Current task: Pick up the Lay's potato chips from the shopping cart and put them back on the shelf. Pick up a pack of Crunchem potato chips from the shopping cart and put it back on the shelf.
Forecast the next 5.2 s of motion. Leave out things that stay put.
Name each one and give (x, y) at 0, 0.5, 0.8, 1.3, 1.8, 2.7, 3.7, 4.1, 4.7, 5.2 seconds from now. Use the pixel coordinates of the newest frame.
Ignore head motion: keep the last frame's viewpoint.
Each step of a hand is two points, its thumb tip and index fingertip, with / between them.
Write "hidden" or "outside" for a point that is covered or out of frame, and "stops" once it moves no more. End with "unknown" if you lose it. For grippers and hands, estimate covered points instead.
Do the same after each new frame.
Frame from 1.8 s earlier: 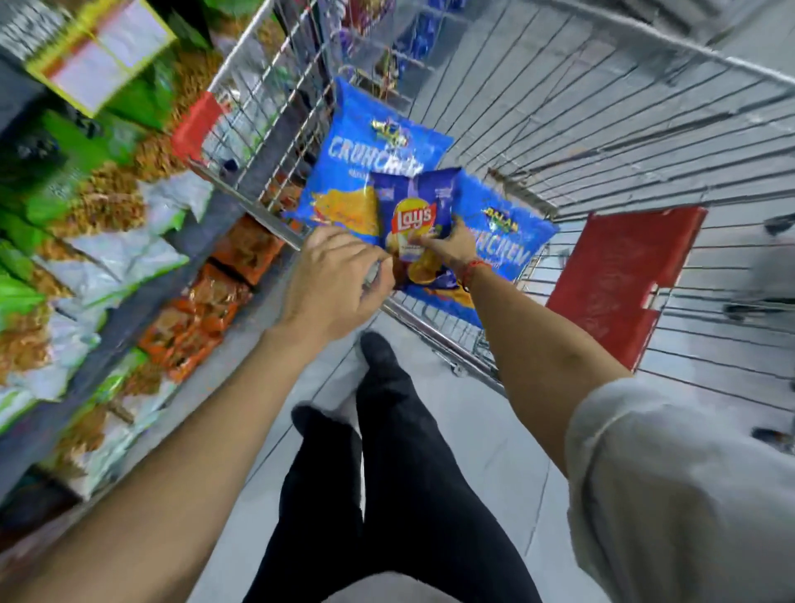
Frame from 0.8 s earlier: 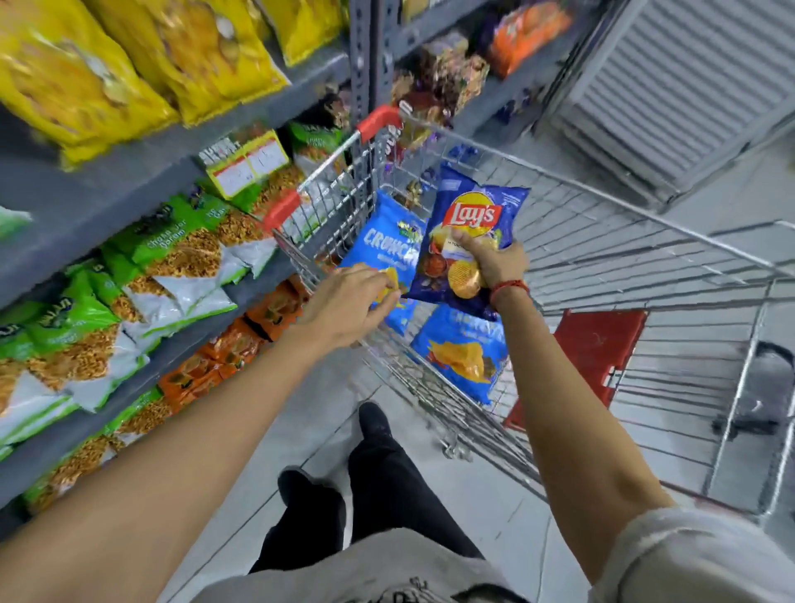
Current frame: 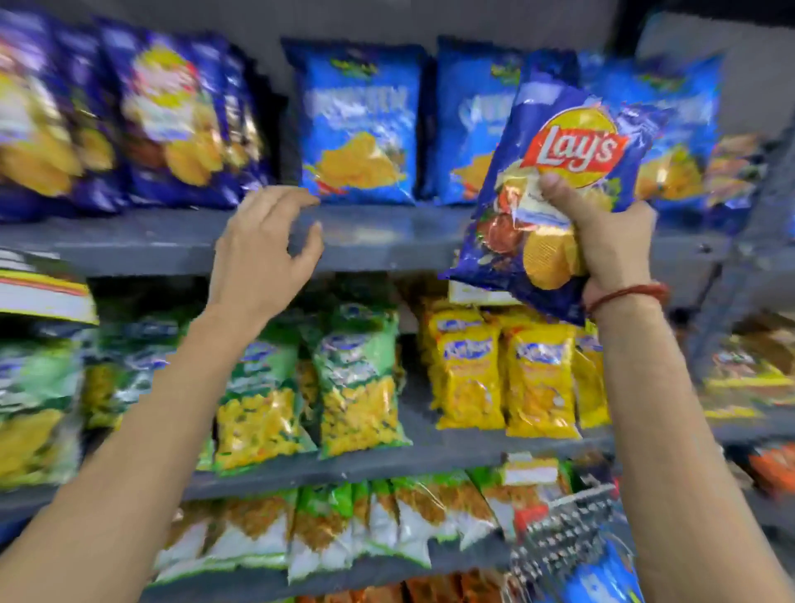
dark blue Lay's chips bag: (559, 199) (257, 114) (200, 122) (204, 144) stops
blue Crunchem chips bag: outside outside outside outside outside outside outside (718, 551) (717, 247) (561, 119)
left hand: (313, 223)/(309, 202) (135, 227)/(122, 221) (133, 231)/(128, 241) (134, 233)/(127, 242) (325, 237)/(320, 230) (647, 574)/(622, 562) outside (692, 559)/(691, 526) (721, 268)/(668, 226) (582, 123)/(535, 105)
right hand: (540, 177)/(562, 173) (196, 81)/(253, 89) (128, 89)/(197, 97) (157, 109)/(227, 125) (409, 158)/(436, 168) outside outside (746, 566)/(748, 578) (774, 244)/(783, 245) (619, 82)/(625, 90)

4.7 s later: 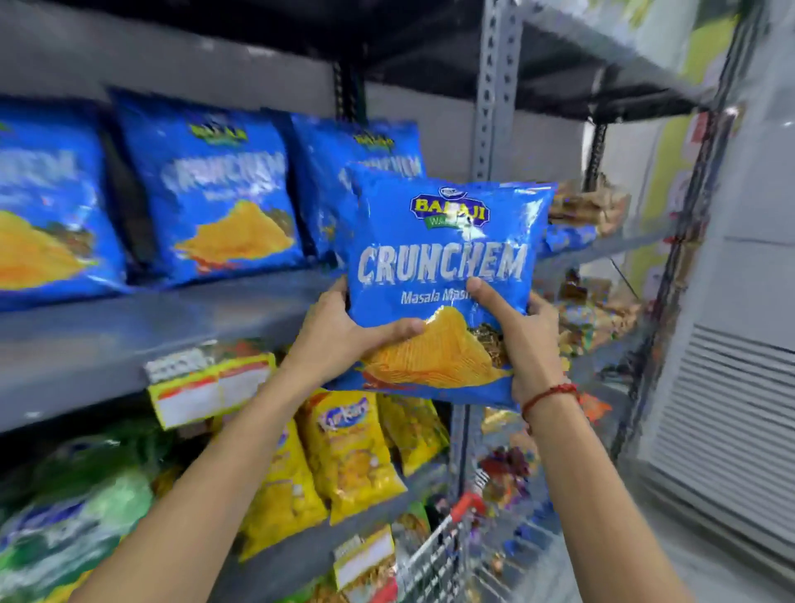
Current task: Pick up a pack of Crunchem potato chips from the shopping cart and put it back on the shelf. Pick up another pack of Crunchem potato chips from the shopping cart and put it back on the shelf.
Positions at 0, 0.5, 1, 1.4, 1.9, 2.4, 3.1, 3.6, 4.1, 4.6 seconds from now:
blue Crunchem chips bag: (441, 288) (268, 169) (238, 212) (249, 212) stops
blue Crunchem chips bag: outside outside outside outside outside outside outside outside (529, 438) (236, 221)
left hand: (425, 324)/(390, 280) (261, 190)/(225, 169) (233, 220)/(182, 211) (300, 258)/(274, 224) (527, 596)/(516, 563) outside outside outside (515, 485)/(468, 430) (187, 293)/(146, 236)
right hand: (464, 287)/(471, 286) (298, 145)/(308, 153) (257, 175)/(291, 203) (395, 246)/(404, 250) outside outside outside outside (536, 441)/(557, 427) (246, 214)/(298, 202)

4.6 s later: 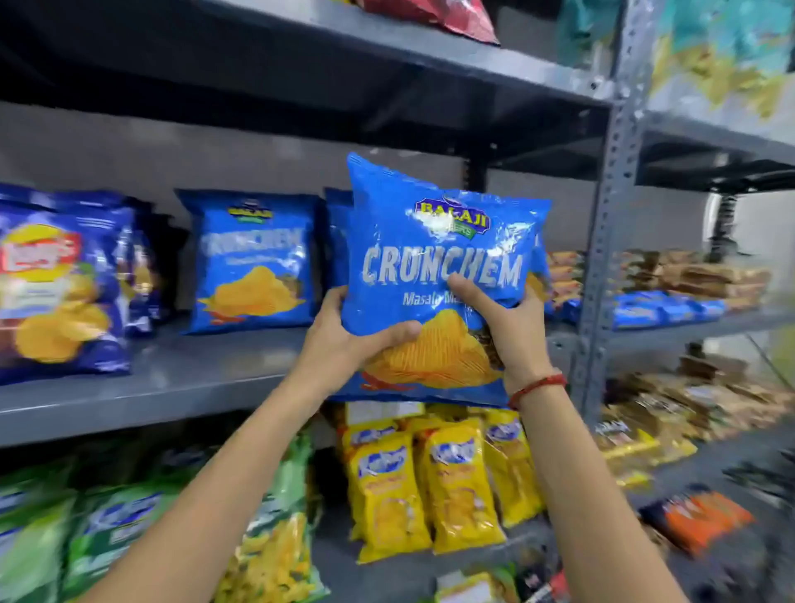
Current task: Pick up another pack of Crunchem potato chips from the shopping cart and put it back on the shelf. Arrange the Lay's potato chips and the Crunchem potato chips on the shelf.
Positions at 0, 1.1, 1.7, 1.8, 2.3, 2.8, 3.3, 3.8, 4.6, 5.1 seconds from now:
dark blue Lay's chips bag: (56, 288) (56, 288) (56, 288) (56, 288) (78, 287) (43, 275) (38, 280) (24, 282) stops
blue Crunchem chips bag: (439, 286) (258, 271) (251, 273) (251, 273) (251, 273) (251, 273) (251, 273) (251, 273) (259, 275) (254, 268)
left hand: (416, 329)/(370, 290) (243, 295)/(198, 284) (180, 317)/(145, 278) (124, 329)/(105, 301) (14, 424)/outside (13, 426)/outside (11, 428)/outside (56, 366)/(39, 341) (213, 260)/(196, 288) (195, 256)/(202, 266)
right hand: (448, 283)/(466, 273) (264, 256)/(301, 264) (250, 256)/(300, 235) (205, 256)/(248, 235) (37, 331)/(124, 309) (25, 335)/(85, 303) (16, 338)/(81, 310) (115, 275)/(159, 257) (294, 259)/(316, 285) (302, 256)/(307, 282)

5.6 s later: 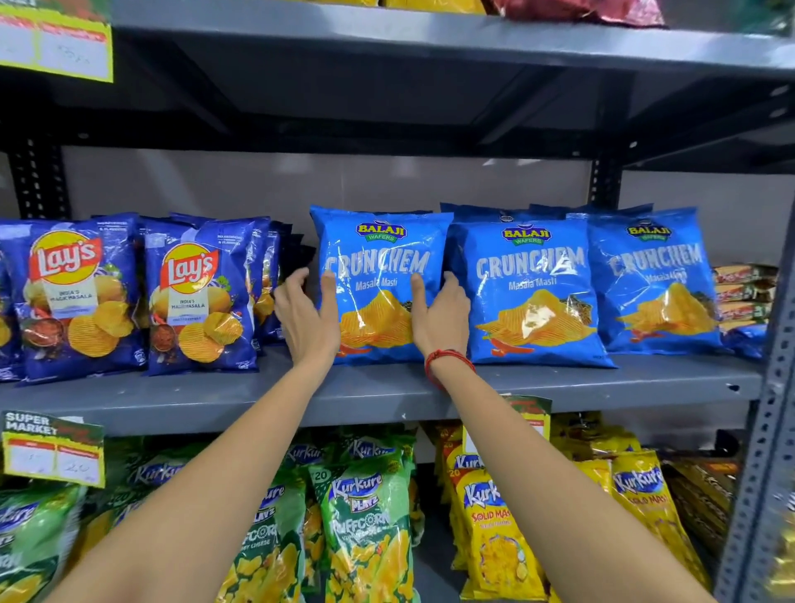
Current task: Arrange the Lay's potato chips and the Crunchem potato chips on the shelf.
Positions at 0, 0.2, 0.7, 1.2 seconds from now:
blue Crunchem chips bag: (532, 291) (532, 291) (517, 289) (512, 283)
left hand: (327, 272)/(310, 269) (393, 256)/(379, 244) (526, 328)/(470, 311) (525, 338)/(478, 307)
right hand: (418, 272)/(449, 270) (467, 255)/(485, 251) (563, 289)/(601, 303) (561, 285)/(585, 294)

